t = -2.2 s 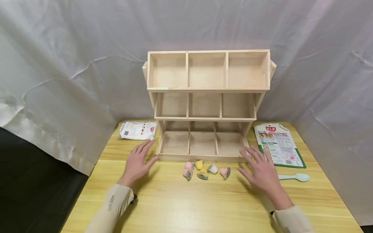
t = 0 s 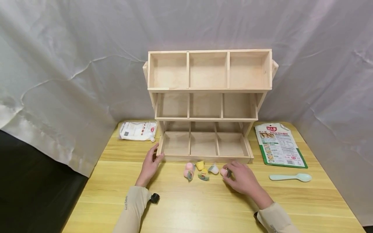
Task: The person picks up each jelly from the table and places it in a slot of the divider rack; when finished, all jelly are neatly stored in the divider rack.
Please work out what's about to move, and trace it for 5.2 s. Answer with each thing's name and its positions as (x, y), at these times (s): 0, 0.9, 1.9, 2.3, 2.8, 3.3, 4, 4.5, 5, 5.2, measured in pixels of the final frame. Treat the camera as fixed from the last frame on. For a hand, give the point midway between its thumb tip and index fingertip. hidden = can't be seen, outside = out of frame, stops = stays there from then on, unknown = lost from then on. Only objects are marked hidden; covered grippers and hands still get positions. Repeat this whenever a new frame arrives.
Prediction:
pink jelly cup: (226, 172) (225, 170) (192, 148) (180, 140) (172, 139) stops
right hand: (224, 173) (223, 170) (192, 149) (178, 141) (170, 139) stops

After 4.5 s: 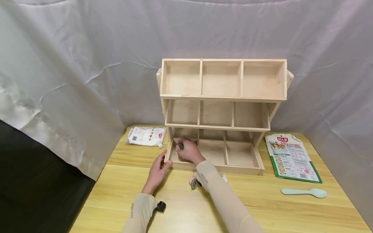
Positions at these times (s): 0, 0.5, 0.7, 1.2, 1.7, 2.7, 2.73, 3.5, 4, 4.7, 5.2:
white jelly cup: (225, 179) (225, 179) (225, 179) (225, 179) (225, 179) (222, 179) (222, 179) (223, 177) (223, 177) (223, 174) (220, 171)
right hand: (179, 147) (177, 148) (177, 148) (180, 143) (198, 153) (221, 174) (221, 175) (219, 175) (219, 176) (221, 172) (217, 169)

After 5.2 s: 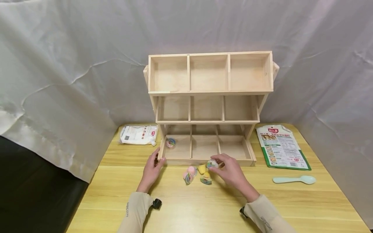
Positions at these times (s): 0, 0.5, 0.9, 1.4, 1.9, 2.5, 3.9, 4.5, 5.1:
white jelly cup: (212, 165) (207, 161) (203, 158) (198, 153) (191, 150) (185, 148) (183, 151) stops
right hand: (210, 164) (207, 159) (203, 158) (197, 153) (190, 151) (183, 149) (181, 151) (181, 152) (186, 147)

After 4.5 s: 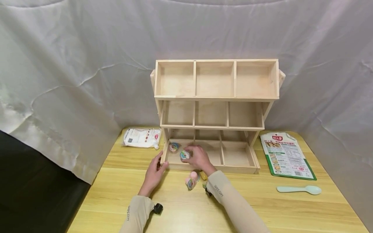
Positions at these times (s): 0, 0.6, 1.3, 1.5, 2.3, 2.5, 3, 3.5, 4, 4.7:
yellow jelly cup: (209, 185) (209, 185) (209, 185) (209, 185) (208, 184) (208, 184) (209, 184) (211, 175) (208, 169) (207, 159)
right hand: (184, 156) (189, 152) (206, 170) (209, 176) (209, 183) (208, 183) (209, 183) (211, 174) (209, 167) (207, 155)

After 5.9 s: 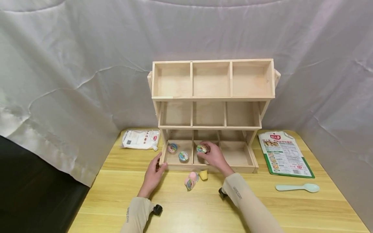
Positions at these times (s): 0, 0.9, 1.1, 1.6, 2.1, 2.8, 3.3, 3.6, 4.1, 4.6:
right hand: (200, 149) (198, 151) (198, 151) (199, 151) (200, 150) (200, 171) (203, 176) (203, 181) (203, 181) (204, 170)

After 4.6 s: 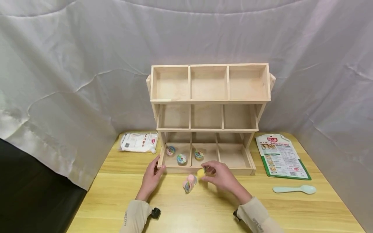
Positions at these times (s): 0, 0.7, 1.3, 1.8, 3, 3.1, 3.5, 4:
yellow jelly cup: (202, 173) (207, 159) stops
right hand: (203, 172) (208, 158) stops

